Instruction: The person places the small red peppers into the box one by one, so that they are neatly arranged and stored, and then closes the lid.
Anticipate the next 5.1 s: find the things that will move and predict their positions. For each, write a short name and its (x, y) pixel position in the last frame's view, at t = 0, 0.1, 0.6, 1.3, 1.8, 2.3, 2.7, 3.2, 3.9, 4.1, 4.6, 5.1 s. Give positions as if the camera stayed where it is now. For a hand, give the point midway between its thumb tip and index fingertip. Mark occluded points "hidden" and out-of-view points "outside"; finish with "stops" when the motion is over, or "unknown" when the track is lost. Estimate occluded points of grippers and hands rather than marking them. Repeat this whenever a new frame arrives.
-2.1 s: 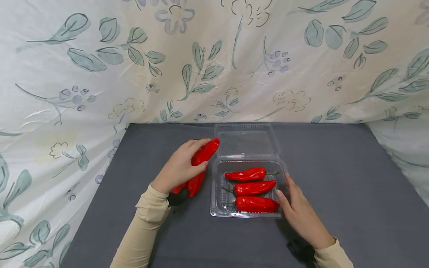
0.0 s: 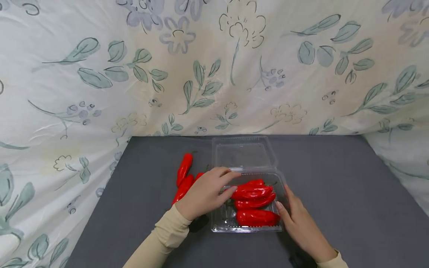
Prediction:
small red pepper: (184, 168) (184, 168) (185, 166) (184, 166) (184, 166) (183, 165) (181, 161) (187, 158) (225, 171) (240, 183) (254, 207) (253, 215)
left hand: (240, 185) (231, 182) (185, 171) (185, 169) (183, 169) (183, 167) (183, 163) (189, 159) (225, 176) (240, 190) (253, 213) (252, 219)
right hand: (282, 195) (282, 195) (282, 195) (282, 194) (283, 194) (283, 194) (282, 194) (282, 195) (283, 195) (284, 194) (290, 192) (294, 190)

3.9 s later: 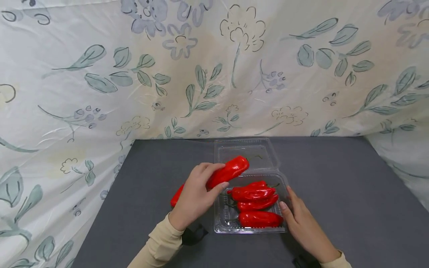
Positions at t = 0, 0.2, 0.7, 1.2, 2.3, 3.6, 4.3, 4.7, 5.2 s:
small red pepper: (227, 172) (243, 184) (257, 208) (256, 216) (255, 218) stops
small red pepper: (179, 196) (179, 196) (179, 196) (179, 196) (179, 196) (186, 186) (187, 186) (186, 183) (187, 178)
left hand: (227, 177) (243, 191) (256, 213) (255, 219) (247, 213) (192, 187) (192, 187) (191, 184) (192, 178)
right hand: (285, 196) (287, 195) (293, 193) (297, 190) (290, 193) stops

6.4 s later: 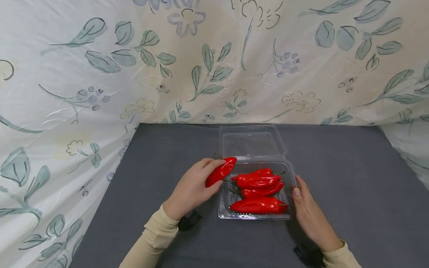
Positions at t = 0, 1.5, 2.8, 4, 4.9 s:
small red pepper: (219, 173) (265, 192) (259, 190) stops
left hand: (225, 175) (272, 197) (244, 167) (207, 172) (204, 169)

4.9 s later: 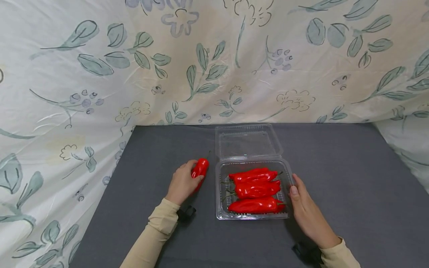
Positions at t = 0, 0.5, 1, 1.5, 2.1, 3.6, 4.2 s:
small red pepper: (199, 173) (194, 164) (200, 157) (219, 156) (242, 156) (250, 167) (246, 163)
left hand: (201, 170) (197, 163) (204, 155) (222, 153) (247, 156) (256, 166) (215, 159)

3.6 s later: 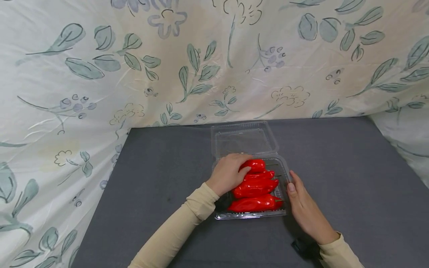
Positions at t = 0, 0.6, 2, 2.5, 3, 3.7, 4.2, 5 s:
left hand: (253, 165) (212, 160) (210, 139) (214, 141) (214, 140) (213, 139) (212, 137) (210, 135)
right hand: (290, 179) (290, 177) (278, 137) (275, 137) (274, 135) (274, 132) (275, 130) (276, 127)

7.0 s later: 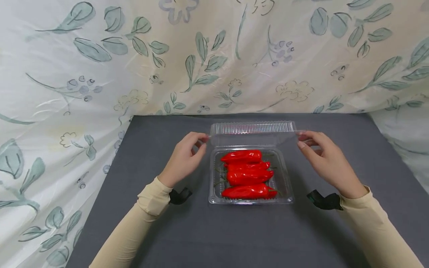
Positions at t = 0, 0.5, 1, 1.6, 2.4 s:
clear plastic box with hinged lid: (251, 162) (251, 171) (250, 174) (251, 174) (247, 173)
left hand: (208, 143) (209, 168) (211, 184) (213, 188) (213, 196)
right hand: (300, 139) (300, 172) (297, 191) (292, 193) (286, 197)

